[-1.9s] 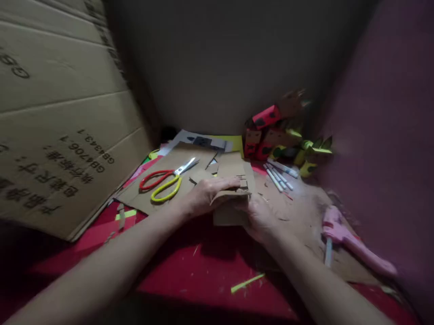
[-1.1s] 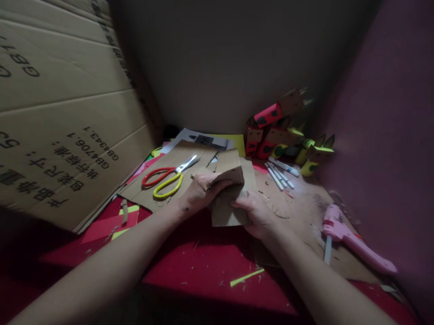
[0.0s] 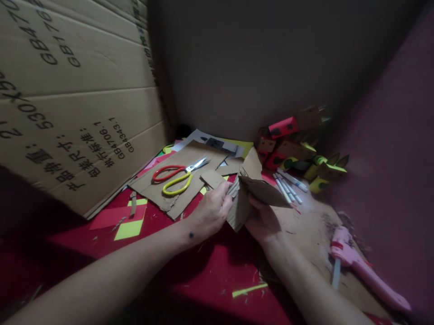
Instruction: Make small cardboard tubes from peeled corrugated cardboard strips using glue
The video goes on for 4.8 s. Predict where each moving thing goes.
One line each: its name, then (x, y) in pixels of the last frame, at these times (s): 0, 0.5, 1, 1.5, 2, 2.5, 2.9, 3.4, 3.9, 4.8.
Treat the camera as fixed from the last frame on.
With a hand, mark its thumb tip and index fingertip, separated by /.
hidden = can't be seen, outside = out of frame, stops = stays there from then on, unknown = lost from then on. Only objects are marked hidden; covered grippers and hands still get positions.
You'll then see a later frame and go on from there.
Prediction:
corrugated cardboard strip: (247, 188) (239, 182) (226, 184) (226, 186) (231, 191) (229, 190) (227, 173) (227, 171) (234, 169) (234, 170)
left hand: (231, 196)/(239, 190) (221, 186)/(226, 187) (224, 194)/(230, 170) (222, 192)/(228, 166) (220, 192)/(229, 168) (219, 192)/(229, 174) (217, 192)/(226, 171) (230, 196)/(227, 196) (224, 191)/(228, 191) (226, 190)/(229, 191)
right hand: (247, 194)/(246, 187) (248, 201)/(273, 175) (233, 192)/(228, 188) (230, 189)/(227, 191) (241, 175)/(240, 181) (241, 180)/(234, 178) (235, 179)/(238, 177) (232, 185)/(231, 196) (233, 182)/(237, 180) (234, 179)/(237, 180)

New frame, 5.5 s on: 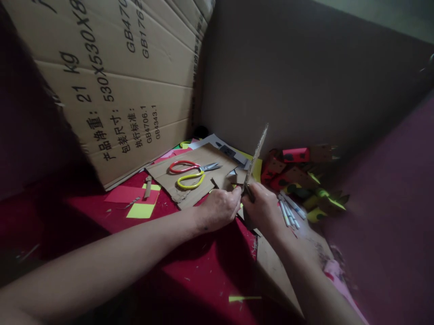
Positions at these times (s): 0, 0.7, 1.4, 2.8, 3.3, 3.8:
corrugated cardboard strip: (245, 182) (246, 184) (246, 182) (241, 173) (239, 161) (246, 174)
left hand: (239, 202)/(237, 200) (238, 202)/(239, 199) (238, 201)/(238, 195) (233, 189)/(240, 188) (233, 183)/(239, 180) (236, 177)/(239, 161)
right hand: (249, 195)/(252, 200) (249, 195)/(247, 196) (248, 193)/(246, 199) (242, 192)/(239, 194) (250, 183)/(244, 182) (249, 189)/(246, 187)

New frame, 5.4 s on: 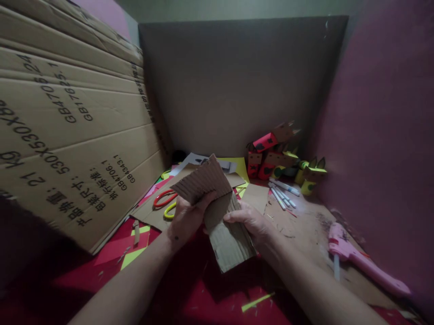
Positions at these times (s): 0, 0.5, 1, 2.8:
corrugated cardboard strip: (220, 208) (212, 200) (223, 209) (223, 208)
left hand: (214, 191)/(214, 189) (206, 186)/(206, 181) (219, 203)/(232, 189) (211, 205)/(218, 199)
right hand: (227, 222)/(220, 211) (226, 226)/(218, 201) (230, 204)/(223, 186) (232, 203)/(231, 206)

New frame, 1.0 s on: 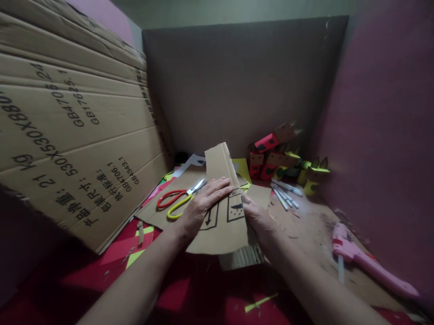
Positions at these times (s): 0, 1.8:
left hand: (222, 203)/(234, 189) (214, 205)/(220, 200)
right hand: (233, 204)/(225, 186) (234, 203)/(233, 206)

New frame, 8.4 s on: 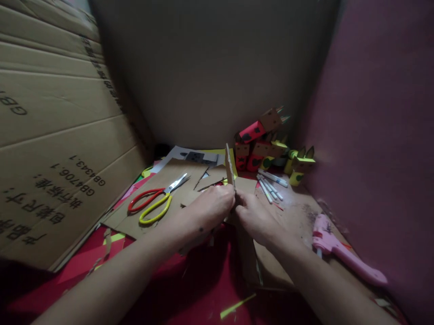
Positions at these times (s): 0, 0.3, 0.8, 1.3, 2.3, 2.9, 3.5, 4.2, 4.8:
corrugated cardboard strip: (235, 194) (231, 195) (231, 205) (228, 206) (228, 212) (228, 211) (227, 212) (225, 221) (222, 221)
left hand: (234, 197)/(233, 206) (230, 195)/(228, 204) (228, 202)/(224, 210) (223, 201)/(222, 210) (223, 207)/(219, 214) (223, 207)/(221, 216) (221, 205)/(226, 212) (226, 213)/(235, 210) (224, 213)/(230, 213)
right hand: (236, 209)/(222, 194) (236, 211)/(220, 200) (235, 217)/(216, 202) (236, 217)/(214, 199) (228, 221)/(224, 185) (230, 219)/(223, 184) (229, 212)/(223, 190) (227, 218)/(220, 193) (225, 217)/(216, 194)

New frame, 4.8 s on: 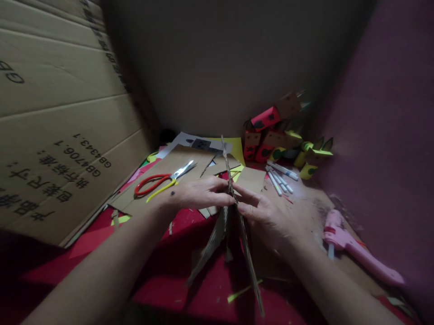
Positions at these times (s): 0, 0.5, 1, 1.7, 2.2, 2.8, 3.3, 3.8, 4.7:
corrugated cardboard strip: (233, 209) (233, 210) (233, 210) (237, 208) (237, 211) (233, 210) (234, 214) (238, 212) (234, 224)
left hand: (235, 201)/(240, 202) (235, 201)/(237, 205) (237, 203)/(239, 202) (232, 197)/(236, 204) (230, 200)/(225, 206) (226, 202)/(219, 206) (231, 207)/(223, 208) (232, 200)/(226, 202) (223, 209)/(217, 210)
right hand: (238, 205)/(228, 181) (237, 206)/(228, 182) (236, 205)/(229, 183) (243, 210)/(227, 185) (238, 210)/(221, 191) (248, 219)/(224, 196) (239, 222)/(222, 202) unknown

